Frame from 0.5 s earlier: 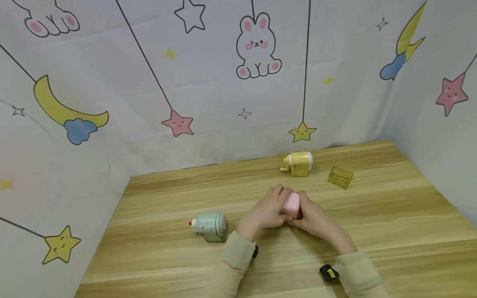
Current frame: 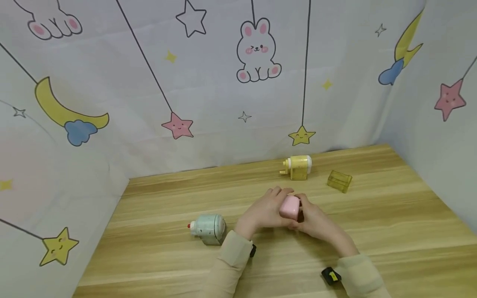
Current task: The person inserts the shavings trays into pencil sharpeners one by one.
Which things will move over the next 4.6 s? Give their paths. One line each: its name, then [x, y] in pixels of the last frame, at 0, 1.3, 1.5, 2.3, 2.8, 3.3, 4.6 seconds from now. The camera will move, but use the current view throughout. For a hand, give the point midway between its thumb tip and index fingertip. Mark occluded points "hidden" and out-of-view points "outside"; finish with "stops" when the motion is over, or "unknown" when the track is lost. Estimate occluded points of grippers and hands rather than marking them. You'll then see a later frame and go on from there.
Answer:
left hand: [290, 205] [278, 168] [279, 166] [282, 161] [285, 161] [290, 164] [293, 164]
right hand: [285, 209] [309, 192] [314, 188] [326, 180] [329, 179] [329, 179] [333, 181]

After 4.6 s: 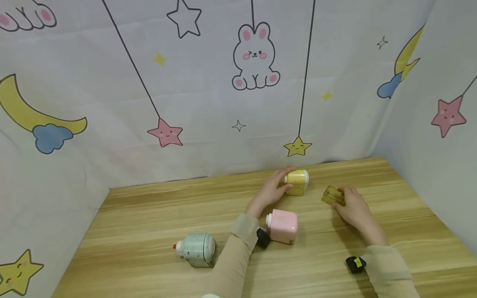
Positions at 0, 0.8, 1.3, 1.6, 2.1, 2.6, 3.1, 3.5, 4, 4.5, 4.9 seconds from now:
yellow pencil sharpener: [297, 181] [297, 185] [297, 188] [298, 189] stops
translucent yellow shavings tray: [333, 195] [319, 196] [314, 198] [314, 199] [313, 199] [312, 199] [312, 199] [311, 200] hidden hidden hidden
left hand: [290, 176] [290, 179] [290, 181] [290, 182] [292, 185] stops
right hand: [331, 194] [316, 195] [311, 195] [310, 196] [307, 196] [305, 194] [304, 196] [304, 196] [301, 196] stops

